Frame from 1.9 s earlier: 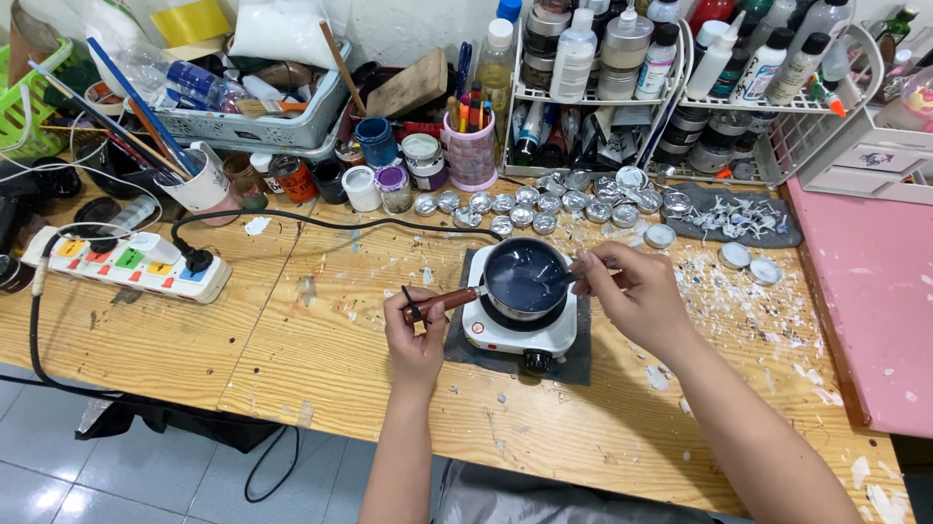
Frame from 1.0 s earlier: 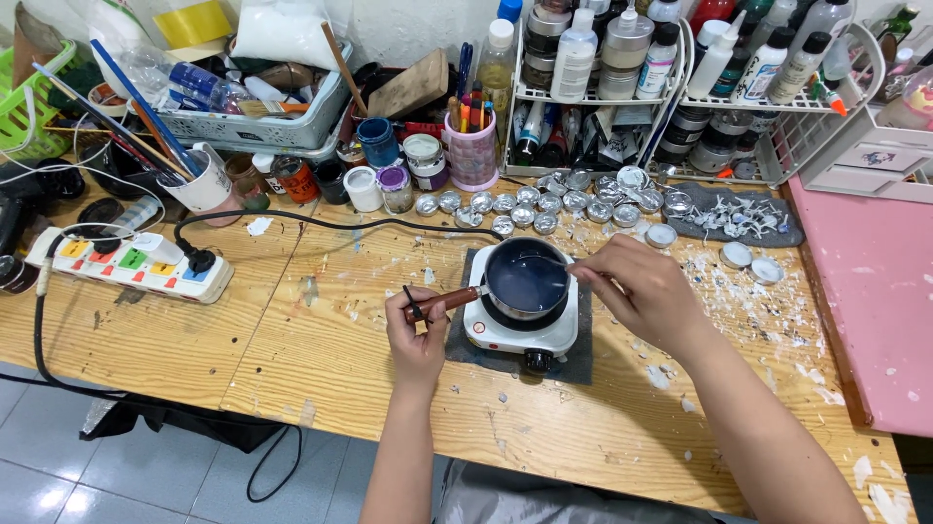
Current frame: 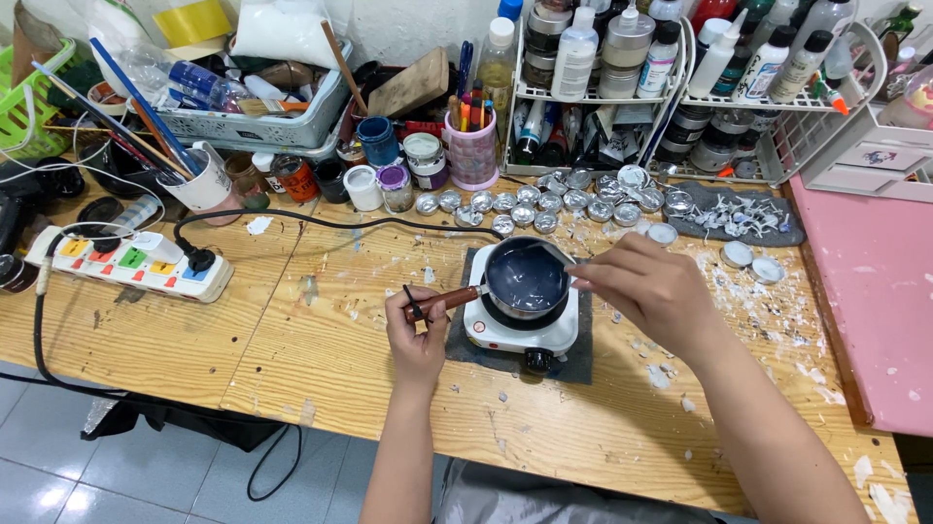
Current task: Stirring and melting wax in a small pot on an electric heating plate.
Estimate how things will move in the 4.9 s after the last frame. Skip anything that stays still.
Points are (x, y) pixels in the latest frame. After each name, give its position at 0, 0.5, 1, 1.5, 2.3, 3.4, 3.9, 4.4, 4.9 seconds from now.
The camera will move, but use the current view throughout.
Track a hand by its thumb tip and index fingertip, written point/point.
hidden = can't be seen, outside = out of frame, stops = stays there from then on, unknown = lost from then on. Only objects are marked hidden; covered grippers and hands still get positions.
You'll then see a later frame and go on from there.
right hand: (583, 286)/(578, 272) (588, 254)/(580, 265) (581, 274)/(582, 267) (603, 241)/(589, 260) (587, 262)/(578, 271) (602, 250)/(588, 256) (589, 263)/(581, 266) stops

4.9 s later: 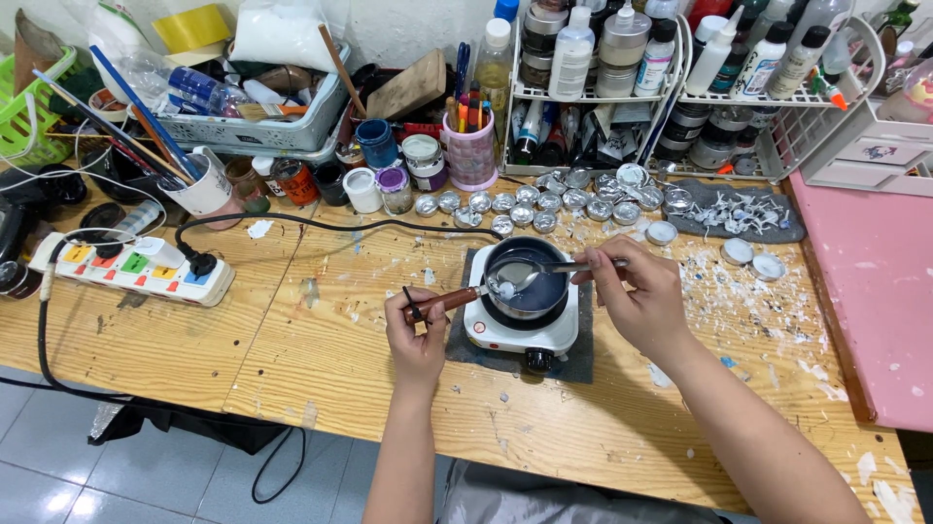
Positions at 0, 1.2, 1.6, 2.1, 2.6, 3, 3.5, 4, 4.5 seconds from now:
metal spoon: (561, 268) (571, 261) (665, 211) (791, 182) (803, 190) (728, 190) (566, 262) (569, 269) (577, 250)
small candle wick with metal tab: (504, 288) (500, 278) (584, 230) (736, 190) hidden hidden hidden hidden hidden
right hand: (590, 258)/(581, 264) (621, 229)/(606, 245) (744, 172)/(717, 192) (830, 160)/(816, 172) (865, 168)/(844, 187) (823, 157)/(794, 182) (580, 277)/(583, 268) (599, 238)/(585, 257) (613, 243)/(602, 248)

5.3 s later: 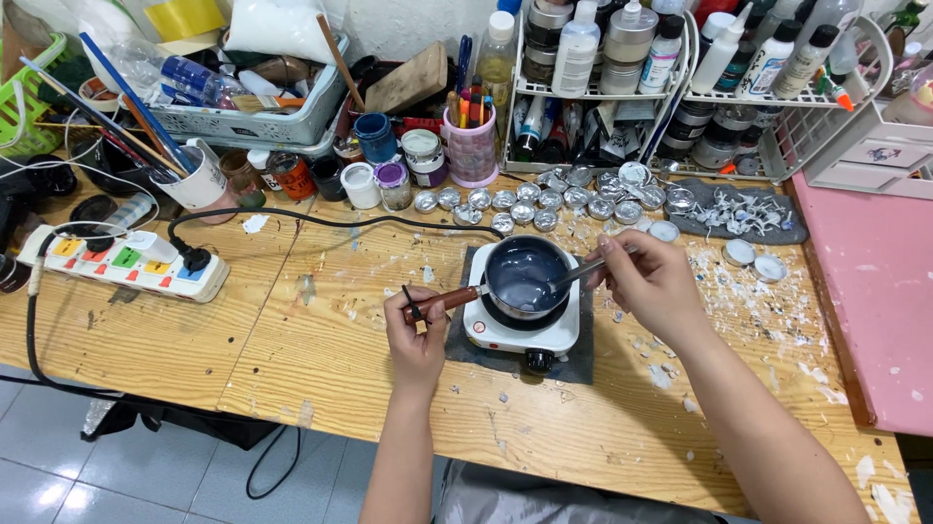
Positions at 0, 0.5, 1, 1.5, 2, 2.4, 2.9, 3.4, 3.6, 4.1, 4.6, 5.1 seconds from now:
right hand: (604, 245)/(591, 262) (626, 228)/(606, 243) (585, 291)/(582, 278) (604, 250)/(587, 262) (612, 254)/(597, 260) (577, 290)/(575, 274) (600, 247)/(588, 260) (602, 251)/(602, 254) (602, 252)/(601, 255) (600, 253)/(602, 256) (615, 240)/(610, 247) (602, 258)/(600, 256)

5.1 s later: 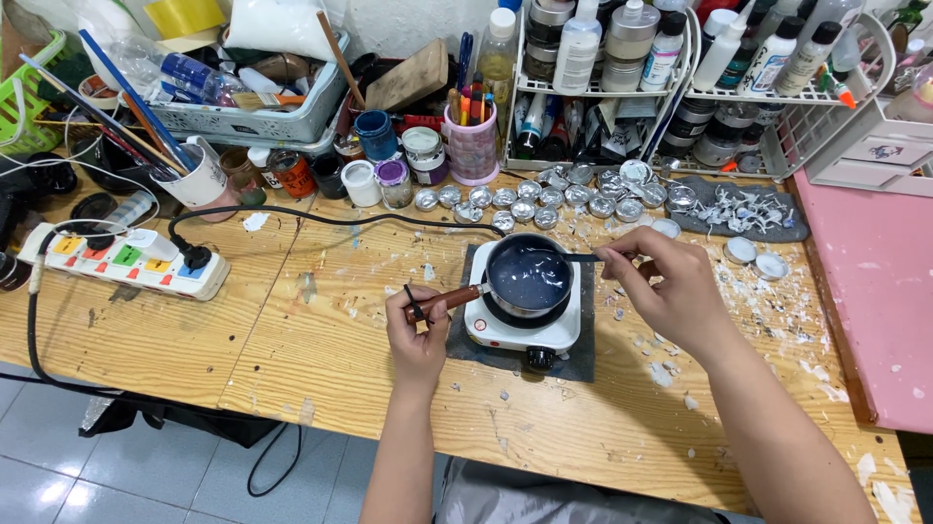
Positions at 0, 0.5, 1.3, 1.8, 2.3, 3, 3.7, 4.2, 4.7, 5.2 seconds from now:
metal spoon: (577, 258) (579, 270) (577, 257) (581, 269) (575, 263) (573, 270) (577, 259) (593, 239) (564, 269) (573, 274)
right hand: (605, 257)/(603, 255) (615, 242)/(612, 254) (595, 265)/(598, 257) (609, 243)/(603, 255) (624, 230)/(614, 241) (592, 277)/(597, 278) (638, 225)/(623, 237) (662, 227)/(648, 230) (574, 298)/(578, 282) (600, 254)/(593, 263)

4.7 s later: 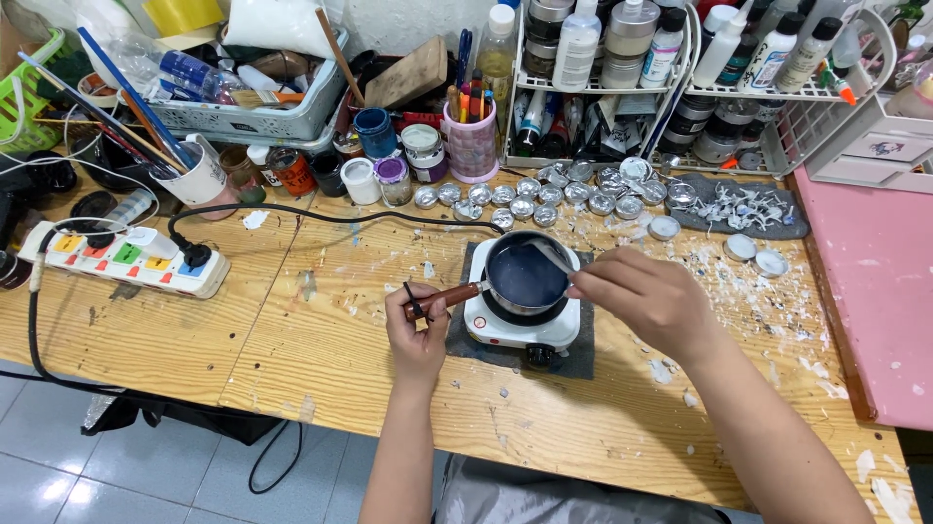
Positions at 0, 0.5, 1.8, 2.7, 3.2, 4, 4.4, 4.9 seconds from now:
metal spoon: (564, 266) (573, 272) (583, 242) (574, 263) (598, 241) (574, 277) (571, 280) (565, 290)
left hand: (443, 301)/(426, 294) (444, 300)/(427, 294) (442, 300)/(425, 294) (441, 302)/(424, 294) (440, 302)/(422, 293) (446, 297)/(404, 291) (436, 359)/(400, 350) (555, 374)/(527, 363)
right hand: (575, 296)/(578, 280) (601, 252)/(593, 260) (619, 252)/(622, 256) (634, 224)/(619, 236) (666, 209)/(651, 219) (590, 285)/(594, 276) (595, 299)/(596, 287) (594, 317)/(596, 306)

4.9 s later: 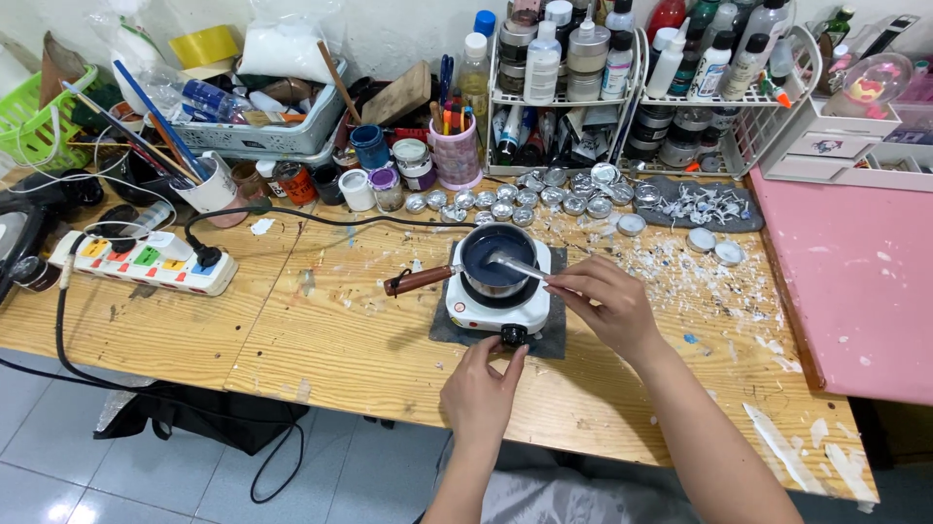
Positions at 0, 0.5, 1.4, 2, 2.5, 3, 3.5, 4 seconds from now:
metal spoon: (523, 268) (522, 272) (522, 272) (522, 272) (529, 260) (536, 257) (541, 262) (547, 261)
right hand: (550, 291)/(551, 280) (551, 289)/(551, 280) (551, 288)/(550, 277) (554, 289)/(552, 271) (577, 270)/(574, 261) (584, 262)/(582, 254) (580, 259)/(580, 252) (600, 245)/(600, 234)

